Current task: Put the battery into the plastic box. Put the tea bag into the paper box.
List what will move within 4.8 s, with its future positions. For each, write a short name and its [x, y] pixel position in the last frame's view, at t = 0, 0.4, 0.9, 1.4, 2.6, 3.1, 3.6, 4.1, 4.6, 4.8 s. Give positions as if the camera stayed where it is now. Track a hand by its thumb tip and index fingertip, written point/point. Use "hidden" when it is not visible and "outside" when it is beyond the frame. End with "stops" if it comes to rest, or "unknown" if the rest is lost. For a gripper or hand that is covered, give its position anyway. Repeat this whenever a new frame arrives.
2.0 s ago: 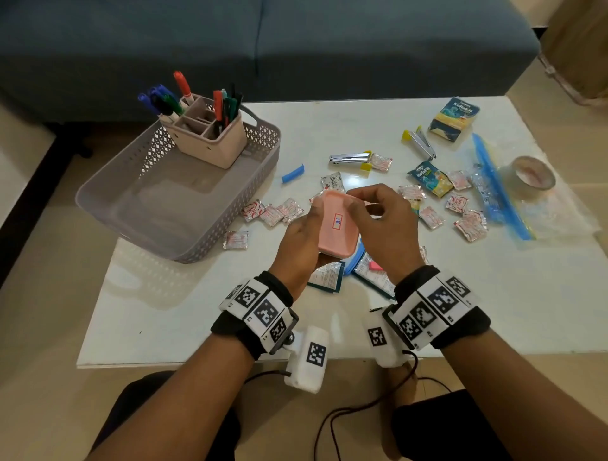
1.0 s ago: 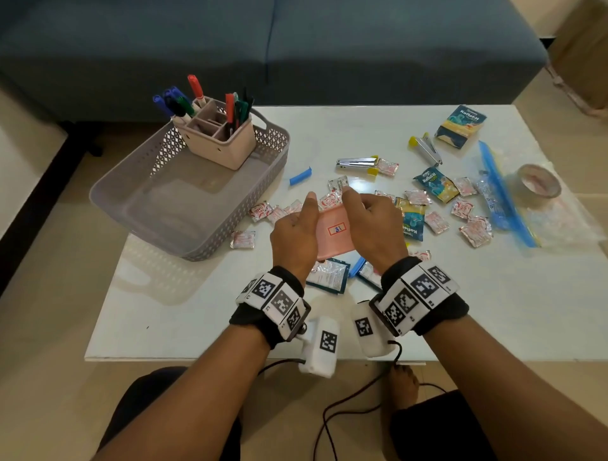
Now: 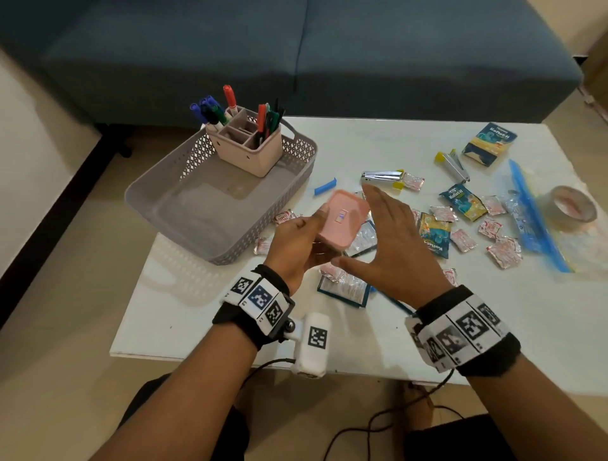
pink plastic box: [343, 219] [350, 229] [284, 140] [274, 164] [283, 164] stops
Koflet-H paper box: [489, 144] [489, 144] [489, 144] [489, 144] [489, 144] [512, 143] [537, 106] [353, 261] [357, 275] [354, 269]
left hand: [324, 208]/[333, 223] [311, 225]/[320, 241] [299, 298]/[276, 249] [298, 291]/[279, 245] [393, 186]/[387, 179] [500, 165]/[506, 138] [531, 132]/[516, 100] [367, 309]/[348, 237] [386, 327]/[357, 236] [383, 320]/[353, 237]
right hand: [335, 257]/[364, 185] [337, 262]/[354, 207] [269, 165]/[305, 127] [272, 180]/[292, 154] [492, 238]/[489, 243] [522, 224]/[516, 232] [525, 209]/[513, 222] [423, 247]/[405, 245] [389, 249]/[377, 245] [380, 243]/[363, 238]

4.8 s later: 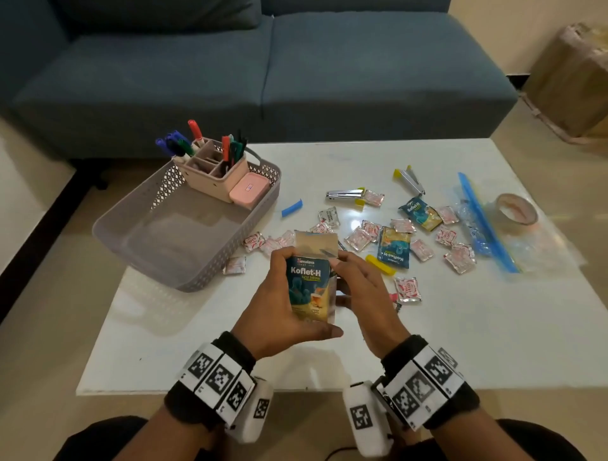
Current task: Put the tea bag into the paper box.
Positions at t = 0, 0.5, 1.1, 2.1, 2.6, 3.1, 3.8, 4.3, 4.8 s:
Koflet-H paper box: [311, 287] [322, 289] [326, 280] [327, 282] [290, 278] [258, 258] [234, 250] [234, 255] [236, 256]
teal tea bag sachet: [317, 307] [317, 307] [317, 307] [317, 307] [317, 307] [317, 307] [301, 313] [296, 291] [298, 295]
left hand: [340, 334]/[308, 256] [339, 329]/[320, 255] [350, 311]/[320, 252] [328, 274]/[311, 232] [298, 266]/[292, 248] [288, 272]/[256, 227] [261, 260]/[231, 227] [259, 266]/[231, 232] [262, 270]/[235, 236]
right hand: [334, 260]/[319, 256] [336, 262]/[330, 260] [346, 263]/[339, 249] [352, 252]/[339, 262] [331, 246]/[318, 249] [325, 298]/[333, 281] [295, 326]/[321, 298] [299, 315]/[299, 294] [306, 303]/[322, 288]

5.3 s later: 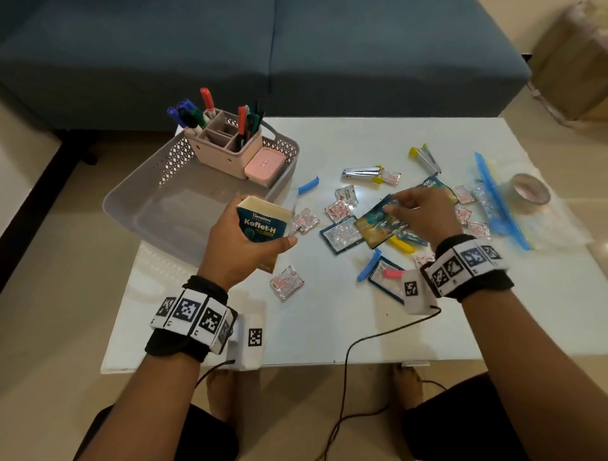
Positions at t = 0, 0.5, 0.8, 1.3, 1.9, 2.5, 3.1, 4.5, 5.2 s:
Koflet-H paper box: [262, 228] [282, 227] [304, 227] [296, 229] [321, 276] [336, 264] [334, 268] [275, 233] [281, 237]
teal tea bag sachet: [379, 222] [417, 212] [403, 222] [428, 213] [352, 232] [360, 213] [363, 212] [287, 203] hidden
teal tea bag sachet: [412, 235] [412, 235] [416, 229] [436, 214] [361, 227] [362, 210] [363, 210] [285, 202] hidden
teal tea bag sachet: [341, 235] [341, 235] [341, 235] [341, 235] hidden hidden hidden [342, 235] [341, 215]
left hand: [292, 240]/[263, 204] [311, 239]/[283, 203] [329, 242]/[306, 207] [322, 247]/[301, 209] [333, 301]/[333, 256] [352, 285]/[351, 238] [352, 294]/[348, 242] [299, 244]/[274, 203] [307, 249]/[286, 209]
right hand: [386, 207]/[391, 200] [428, 214]/[429, 210] [407, 227]/[440, 237] [432, 219]/[440, 209] [361, 217]/[362, 201] [359, 215]/[373, 191] [368, 212]/[360, 205] [341, 230]/[369, 231] [355, 216]/[352, 211]

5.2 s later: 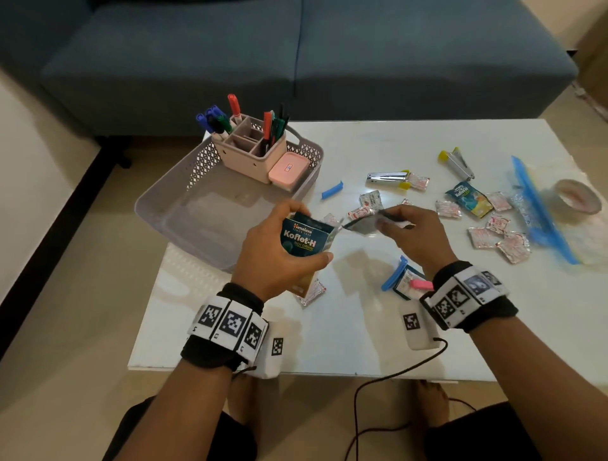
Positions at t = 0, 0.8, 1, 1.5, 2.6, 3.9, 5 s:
Koflet-H paper box: [304, 243] [325, 252] [329, 255] [339, 265] [368, 247] [368, 239] [364, 238]
teal tea bag sachet: [366, 221] [381, 195] [355, 221] [356, 243] hidden hidden hidden
teal tea bag sachet: [410, 284] [410, 284] [410, 284] [410, 284] [410, 284] [477, 259] [510, 165]
teal tea bag sachet: [470, 200] [470, 200] [470, 200] [470, 200] [470, 200] [470, 200] [513, 165]
pink sealing clip: [421, 284] [421, 284] [421, 284] hidden [472, 273] [490, 275] [490, 275]
left hand: [330, 257]/[310, 215] [345, 279]/[324, 198] [350, 280]/[332, 201] [353, 290]/[343, 210] [394, 255]/[365, 206] [394, 244]/[364, 199] [389, 256]/[362, 208]
right hand: [381, 223]/[378, 218] [396, 207]/[397, 184] [377, 223]/[370, 207] [371, 237]/[359, 241] [436, 285]/[451, 267] [482, 256]/[485, 228] [520, 160]/[523, 152]

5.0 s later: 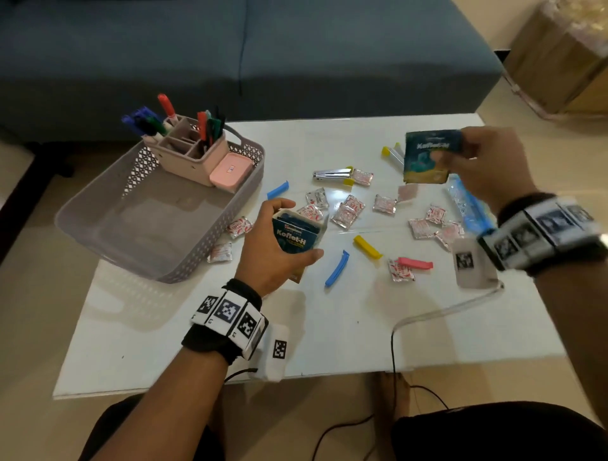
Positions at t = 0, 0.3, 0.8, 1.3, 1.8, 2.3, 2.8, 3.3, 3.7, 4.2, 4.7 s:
Koflet-H paper box: [297, 236] [314, 256] [303, 252] [303, 258] [302, 247] [295, 242] [291, 242] [288, 230] [293, 225] [291, 226] [283, 224]
teal tea bag sachet: [432, 157] [382, 193] [331, 219] [325, 231] hidden hidden hidden hidden hidden hidden hidden
teal tea bag sachet: [432, 157] [380, 191] [331, 217] [325, 229] hidden hidden hidden hidden hidden hidden hidden
left hand: [322, 252]/[295, 206] [333, 280]/[314, 227] [322, 273]/[303, 222] [320, 279]/[305, 224] [322, 270]/[300, 212] [321, 261]/[284, 204] [316, 243]/[277, 211] [312, 251]/[280, 210] [303, 251]/[273, 206] [314, 243]/[276, 192] [307, 246]/[272, 199]
right hand: [439, 152]/[443, 144] [393, 205]/[389, 195] [344, 222]/[345, 211] [327, 236]/[331, 234] [324, 231]/[312, 223] [316, 231]/[320, 219] [315, 220]/[336, 202] [321, 215]/[333, 192] [327, 215]/[322, 193] [298, 236]/[304, 211] [294, 229]/[296, 208]

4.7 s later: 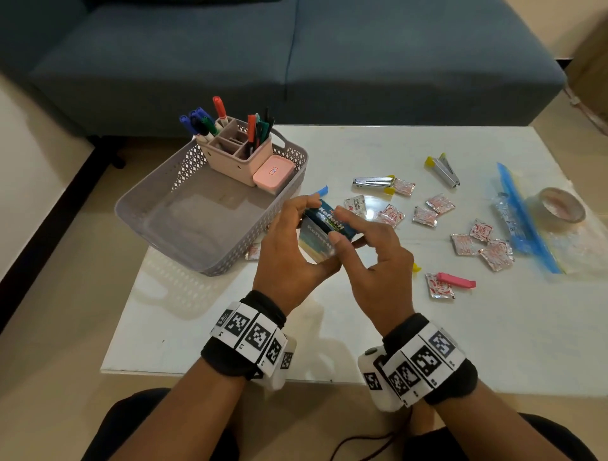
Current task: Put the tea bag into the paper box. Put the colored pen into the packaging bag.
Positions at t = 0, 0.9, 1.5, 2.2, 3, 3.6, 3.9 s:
Koflet-H paper box: [325, 229] [302, 242] [329, 247] [197, 168] [209, 178] stops
left hand: [350, 253]/[320, 204] [318, 232]/[281, 217] [243, 251]/[235, 249] [196, 294]/[157, 278] [203, 300]/[163, 280] [241, 299]/[225, 297] [399, 257]/[390, 244]
right hand: [340, 236]/[342, 214] [312, 255]/[317, 223] [315, 281]/[344, 232] [191, 193]/[208, 167] [212, 177]/[227, 163] [419, 278]/[420, 280] [479, 256]/[477, 261]

